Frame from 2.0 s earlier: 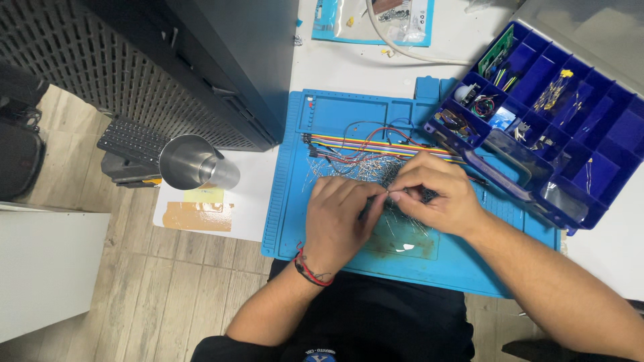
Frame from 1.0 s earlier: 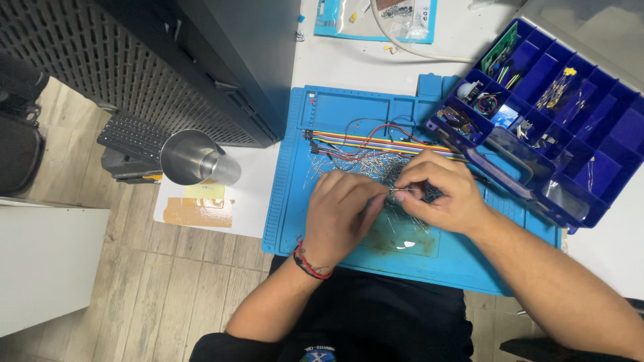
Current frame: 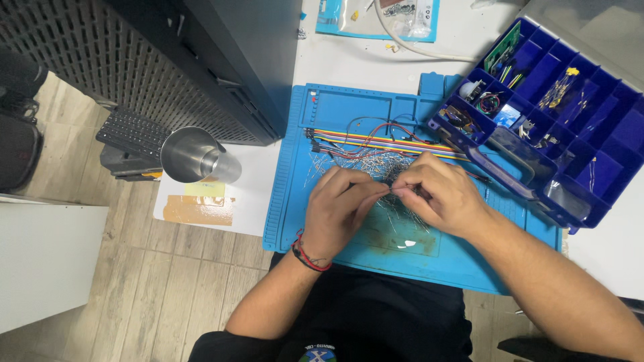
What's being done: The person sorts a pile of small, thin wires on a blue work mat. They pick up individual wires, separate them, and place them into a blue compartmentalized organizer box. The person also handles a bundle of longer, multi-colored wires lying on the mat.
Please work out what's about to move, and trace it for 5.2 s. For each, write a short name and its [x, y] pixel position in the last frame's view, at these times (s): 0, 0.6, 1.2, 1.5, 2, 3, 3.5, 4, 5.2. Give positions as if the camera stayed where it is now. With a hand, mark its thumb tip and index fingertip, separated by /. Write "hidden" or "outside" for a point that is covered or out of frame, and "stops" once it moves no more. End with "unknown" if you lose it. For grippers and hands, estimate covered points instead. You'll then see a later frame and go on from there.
small thin wire component: [390, 189] [391, 192] [392, 189] [391, 193] [391, 190] [447, 168] [587, 90] hidden hidden
left hand: [383, 190]/[387, 185] [388, 196]/[386, 191] [389, 194]/[390, 185] [386, 194]/[390, 190] [385, 193]/[389, 188] [377, 199]/[373, 171] [365, 195]/[372, 178] [361, 197]/[373, 179] [356, 198]/[368, 179]
right hand: [396, 191]/[394, 185] [396, 190]/[396, 184] [395, 190]/[396, 188] [394, 191]/[396, 189] [394, 189]/[397, 186] [468, 163]/[459, 164] [606, 82]/[603, 79] [632, 97]/outside outside

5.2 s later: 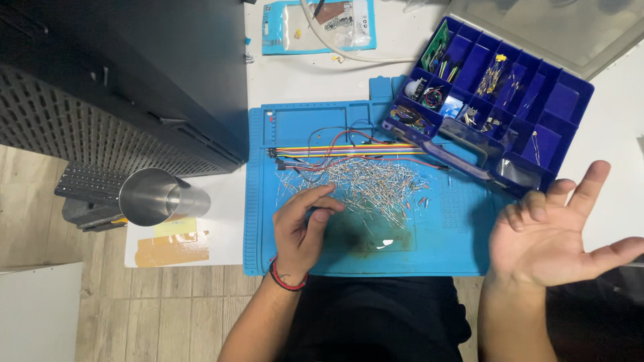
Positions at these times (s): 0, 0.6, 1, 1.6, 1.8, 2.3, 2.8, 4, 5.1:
small thin wire component: hidden hidden hidden [362, 203] [370, 200] [373, 211] stops
left hand: [324, 209]/[333, 188] [368, 238]/[364, 183] [248, 261]/[263, 178] [259, 252]/[310, 187] [336, 215]/[322, 173] [369, 211]/[370, 206] [368, 212]/[374, 210] [369, 216]/[374, 211] [370, 216]/[368, 206]
right hand: [640, 249]/[604, 166] [413, 227]/[416, 200] [360, 273]/[352, 261] [365, 205]/[369, 204] [374, 202]/[378, 202] [376, 214]/[378, 209] [380, 212]/[377, 211] [389, 214]/[389, 200] [394, 206]/[389, 206]

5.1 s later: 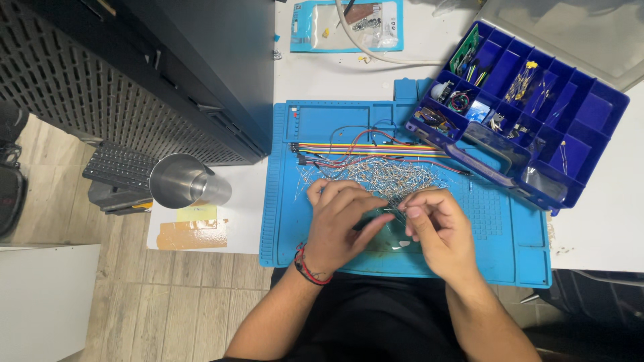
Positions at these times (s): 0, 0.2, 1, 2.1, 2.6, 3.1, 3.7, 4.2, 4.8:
small thin wire component: [394, 210] [395, 211] [394, 214] [553, 88] hidden hidden hidden hidden hidden
small thin wire component: hidden hidden hidden hidden hidden hidden hidden [399, 189] [389, 199]
left hand: [390, 215]/[388, 205] [386, 214]/[386, 211] [388, 216]/[389, 215] [357, 222]/[350, 188] [363, 222]/[372, 217] [347, 249]/[367, 237] [318, 279]/[365, 220] [326, 248]/[328, 177] [380, 205]/[381, 200]
right hand: [414, 207]/[408, 207] [407, 211]/[406, 209] [403, 213]/[401, 212] [564, 90]/[565, 88] [535, 140]/[538, 141] outside/[625, 187] [394, 210]/[400, 186] [403, 193]/[402, 190] [400, 198]/[395, 190]

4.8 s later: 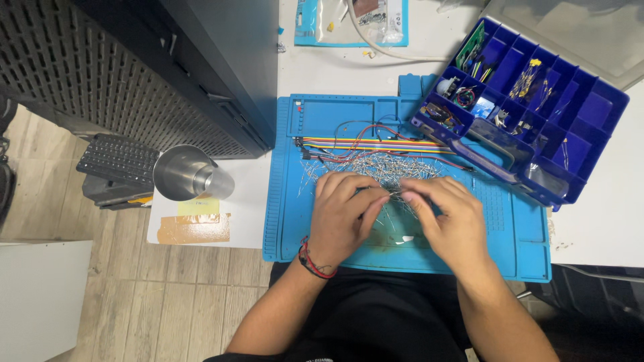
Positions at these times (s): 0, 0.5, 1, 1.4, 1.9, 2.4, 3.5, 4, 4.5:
small thin wire component: [395, 193] [390, 198] [401, 202] [402, 202] [399, 209] [399, 200] [394, 206] [395, 207] [557, 134]
left hand: [386, 199]/[387, 194] [384, 201]/[386, 197] [391, 204]/[396, 202] [393, 206]/[395, 203] [393, 210]/[396, 209] [390, 208]/[390, 203] [390, 208]/[388, 202] [390, 209]/[386, 205] [391, 210]/[381, 197]
right hand: [406, 193]/[401, 184] [394, 198]/[391, 192] [411, 202]/[409, 204] [417, 209]/[416, 195] [406, 207]/[403, 208] [413, 204]/[410, 193] [402, 206]/[401, 205] [402, 208]/[401, 205] [568, 130]/[571, 125]

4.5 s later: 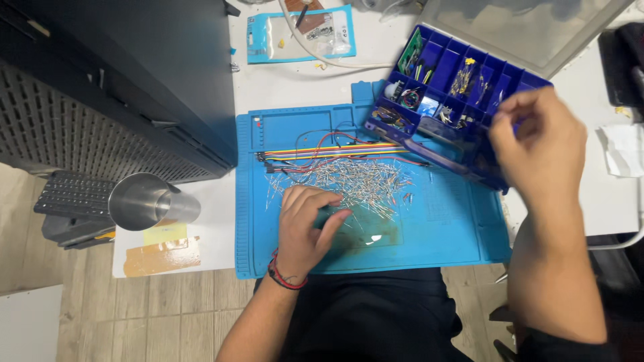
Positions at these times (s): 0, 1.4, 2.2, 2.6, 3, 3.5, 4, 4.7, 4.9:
small thin wire component: hidden hidden hidden [359, 181] [366, 170] [370, 168] stops
left hand: [350, 212]/[339, 200] [345, 211]/[333, 192] [355, 194]/[359, 175] [355, 182]/[350, 179] [361, 174]/[358, 172] [364, 165]/[363, 163] [368, 172]/[368, 168] [368, 168]/[369, 165] [371, 173]/[369, 160]
right hand: [499, 118]/[500, 113] [372, 211]/[377, 193] [371, 193]/[371, 185] [366, 196]/[369, 183] [368, 190]/[372, 179] [374, 172]/[375, 170] [374, 171]/[376, 170] [379, 168]/[379, 168] [380, 168]/[382, 168]

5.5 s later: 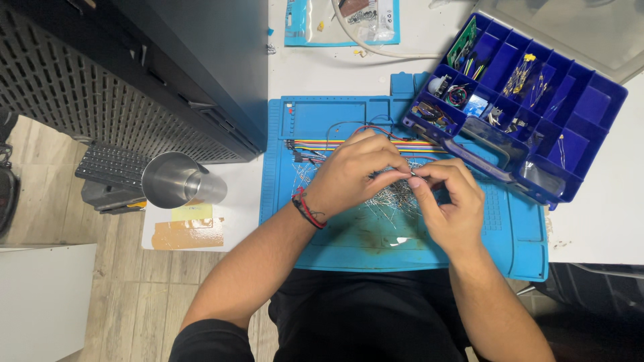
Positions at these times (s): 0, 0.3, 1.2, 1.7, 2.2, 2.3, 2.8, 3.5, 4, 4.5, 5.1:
small thin wire component: [413, 174] [413, 173] [413, 176] [425, 183] [581, 101] [572, 91] hidden hidden hidden hidden hidden
small thin wire component: hidden hidden hidden hidden hidden hidden hidden [390, 185] [405, 172] [406, 170] [411, 174]
left hand: [408, 173]/[407, 170] [407, 172]/[407, 171] [408, 178]/[411, 177] [405, 180]/[410, 166] [401, 159]/[403, 142] [400, 158]/[402, 142] [389, 147]/[391, 131] [320, 106]/[340, 97] [399, 174]/[400, 158] [398, 165]/[399, 162] [406, 173]/[408, 169]
right hand: [412, 175]/[416, 172] [415, 174]/[415, 172] [411, 179]/[416, 179] [438, 176]/[442, 180] [594, 102]/[589, 100] [596, 91]/[583, 85] [511, 146]/[537, 149] [393, 191]/[395, 187] [408, 175]/[408, 173] [407, 176]/[414, 165] [416, 173]/[415, 173]

